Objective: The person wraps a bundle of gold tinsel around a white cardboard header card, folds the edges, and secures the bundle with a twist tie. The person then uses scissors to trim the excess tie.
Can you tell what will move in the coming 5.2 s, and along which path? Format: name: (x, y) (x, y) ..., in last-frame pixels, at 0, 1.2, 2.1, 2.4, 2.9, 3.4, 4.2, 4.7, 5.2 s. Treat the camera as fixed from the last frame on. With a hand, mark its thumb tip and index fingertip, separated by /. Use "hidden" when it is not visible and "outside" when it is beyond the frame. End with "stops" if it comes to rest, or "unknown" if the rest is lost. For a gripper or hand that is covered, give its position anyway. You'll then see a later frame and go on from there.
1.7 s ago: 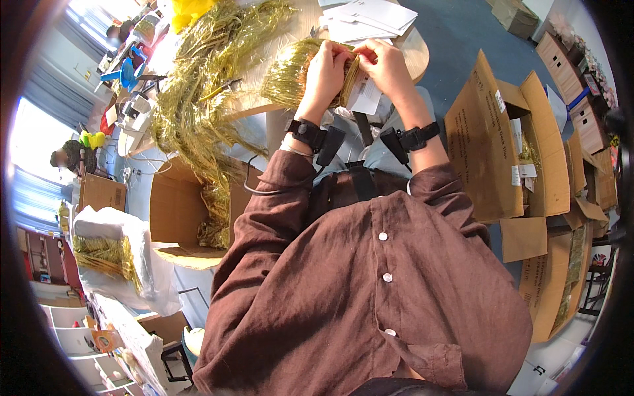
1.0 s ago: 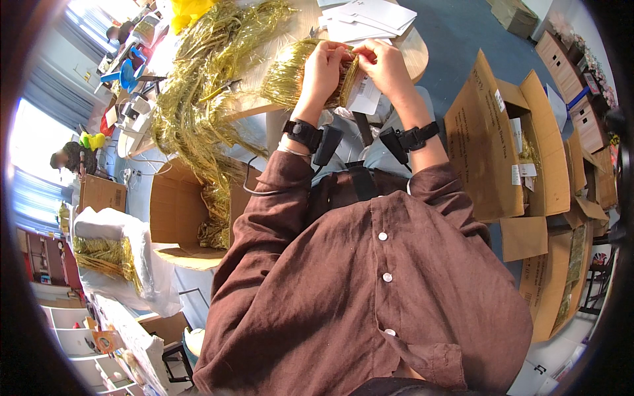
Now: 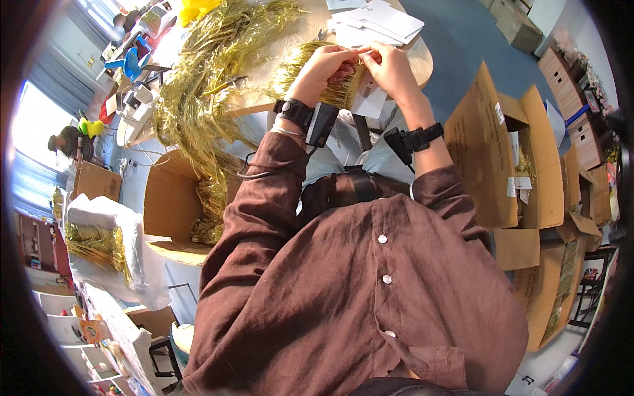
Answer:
gold tinsel bundle with white header card: (322, 77) (324, 73) (321, 77) (318, 75) (313, 73) (320, 75) (319, 75) (319, 74) (339, 75)
left hand: (354, 51)/(356, 58) (357, 55)/(355, 53) (359, 87)/(348, 78) (359, 84)/(350, 79) (360, 80)/(352, 77) (356, 63)/(354, 60) (355, 50)/(352, 55) (350, 48)/(347, 52) (326, 43)/(322, 39)
right hand: (362, 56)/(361, 49) (398, 58)/(397, 52) (367, 76)/(364, 71) (367, 74)/(365, 68) (363, 69)/(364, 66) (369, 60)/(367, 57) (366, 61)/(370, 61) (363, 62)/(370, 62) (366, 63)/(375, 64)

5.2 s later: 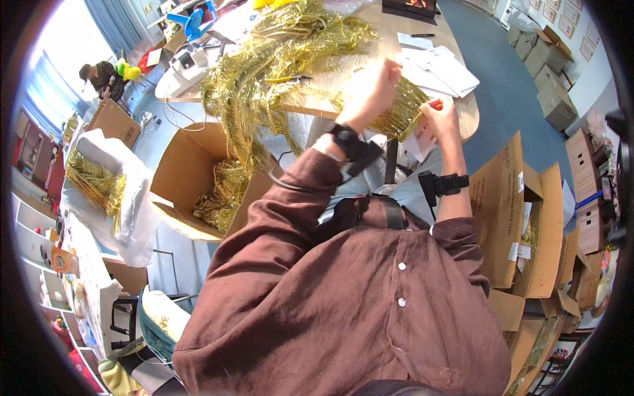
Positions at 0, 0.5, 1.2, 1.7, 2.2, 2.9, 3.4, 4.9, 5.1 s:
gold tinsel bundle with white header card: (394, 107) (385, 104) (385, 103) (391, 110) (376, 100) (388, 105) (388, 106) (380, 101) (405, 95)
yellow-handled pliers: (291, 79) (290, 79) (313, 38) (426, 81) (445, 91) (393, 111) (398, 107) (316, 77) (316, 77)
left hand: (396, 74)/(392, 69) (283, 82)/(283, 77) (303, 36)/(320, 44) (407, 75)/(411, 81) (436, 83)/(434, 91) (401, 98)/(394, 114) (401, 99)/(391, 113) (413, 116)/(403, 103) (416, 105)/(413, 94)
right hand: (422, 104)/(428, 107) (422, 105)/(428, 107) (419, 105)/(425, 107) (416, 104)/(426, 102) (414, 103)/(420, 104) (416, 103)/(420, 105) (415, 104)/(421, 106) (459, 107)/(460, 102) (450, 101)/(439, 96)

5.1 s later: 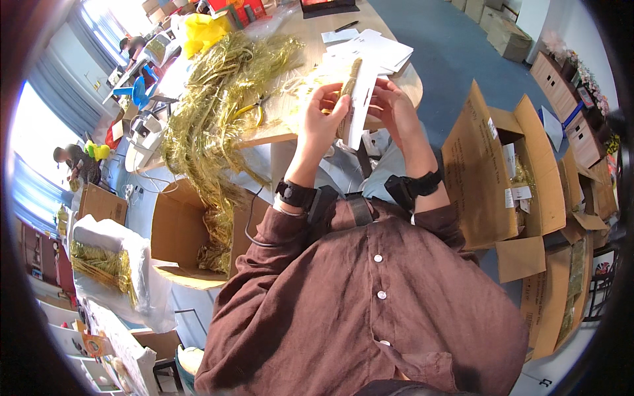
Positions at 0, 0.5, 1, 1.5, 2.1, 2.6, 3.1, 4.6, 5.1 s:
gold tinsel bundle with white header card: (335, 94) (346, 102) (350, 103) (331, 96) (394, 84) (389, 84) (373, 86) (370, 79) (368, 82)
white-handled scissors: (302, 79) (302, 79) (302, 79) (302, 79) (302, 79) (302, 79) (340, 114) (369, 122) (369, 121)
left hand: (348, 100)/(342, 90) (343, 103)/(334, 89) (346, 105)/(337, 89) (362, 111)/(350, 88) (298, 79)/(294, 76) (278, 80)/(278, 81) (348, 109)/(344, 105) (371, 136)/(359, 134) (369, 135)/(360, 135)
right hand: (380, 82)/(369, 81) (351, 102)/(352, 86) (358, 96)/(355, 83) (358, 93)/(366, 82) (429, 71)/(428, 70) (422, 73)/(423, 69) (399, 72)/(402, 66) (396, 77)/(405, 67) (394, 76)/(403, 69)

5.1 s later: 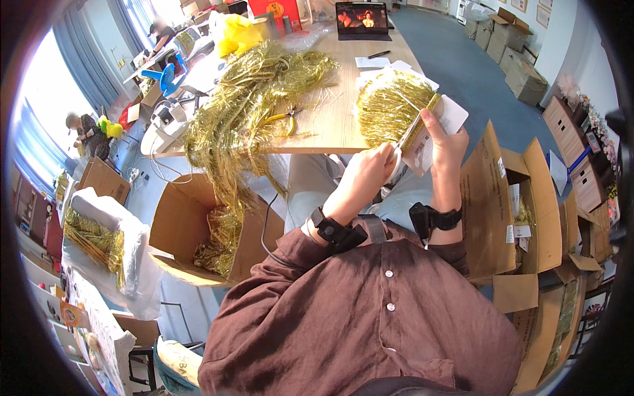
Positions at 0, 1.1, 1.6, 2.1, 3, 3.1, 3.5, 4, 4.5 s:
gold tinsel bundle with white header card: (401, 111) (400, 112) (400, 112) (431, 112) (397, 117) (397, 117) (393, 121) (393, 129) (397, 130)
white-handled scissors: (400, 147) (398, 145) (396, 146) (329, 105) (315, 111) stops
left hand: (395, 160)/(387, 158) (393, 159)/(384, 158) (392, 160)/(384, 159) (332, 121)/(321, 121) (404, 127)/(401, 122) (405, 128)/(401, 123) (401, 126)/(396, 125) (392, 135)/(388, 117) (390, 141)/(382, 119)
right hand: (426, 109)/(432, 103) (420, 112)/(428, 104) (422, 109)/(428, 106) (456, 106)/(460, 103) (414, 119)/(420, 112) (413, 120)/(419, 113) (407, 122)/(413, 114) (428, 112)/(408, 111) (401, 132)/(403, 118)

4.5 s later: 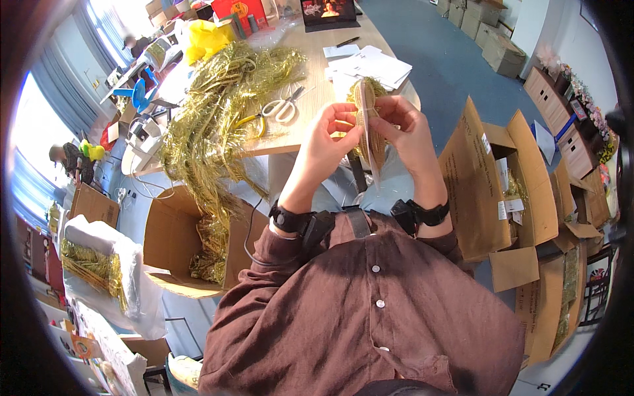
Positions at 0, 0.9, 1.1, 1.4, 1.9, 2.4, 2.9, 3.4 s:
gold tinsel bundle with white header card: (369, 119) (345, 126) (355, 125) (356, 135) (392, 113) (403, 110) (434, 95) (504, 123)
left hand: (362, 131)/(352, 108) (328, 109)/(297, 94) (338, 116)/(304, 94) (337, 125)/(326, 105) (369, 141)/(370, 135) (353, 133)/(362, 135) (335, 134)/(341, 147) (200, 141)/(201, 137)
right hand: (372, 120)/(373, 105) (374, 164)/(368, 92) (360, 127)/(375, 103) (373, 135)/(377, 99) (414, 102)/(412, 87) (445, 90)/(432, 87) (483, 94)/(461, 83) (531, 133)/(512, 119)

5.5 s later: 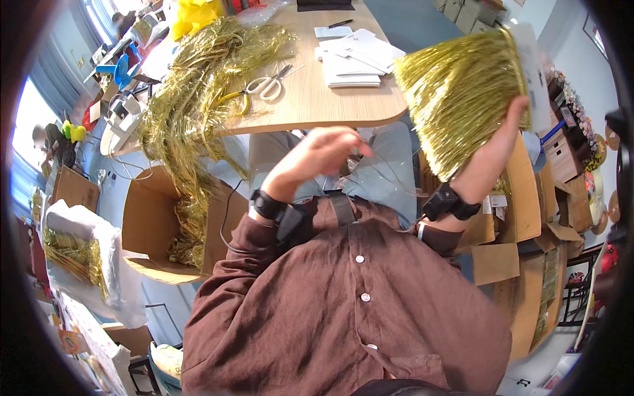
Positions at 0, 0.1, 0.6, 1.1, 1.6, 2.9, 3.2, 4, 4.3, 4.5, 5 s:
gold tinsel bundle with white header card: (468, 97) (475, 100) (502, 115) (423, 88) (348, 125) (340, 138) (371, 112) (365, 108) (347, 104) (333, 90) (356, 92)
left hand: (361, 143)/(367, 149) (334, 130)/(343, 134) (261, 101)/(278, 114) (322, 133)/(323, 130) (333, 119)/(315, 90) (343, 134)/(342, 86) (369, 113)/(360, 98) (373, 126)/(364, 101) (344, 103)/(336, 81) (340, 99)/(330, 77) (350, 106)/(339, 82)
right hand: (518, 90)/(498, 81) (536, 107)/(513, 86) (546, 120)/(526, 104) (444, 77)/(445, 70) (357, 127)/(358, 100) (361, 112)/(353, 105) (393, 91)/(387, 76) (382, 91)/(374, 79) (363, 112)/(371, 67) (332, 137)/(353, 70) (386, 90)/(373, 77)

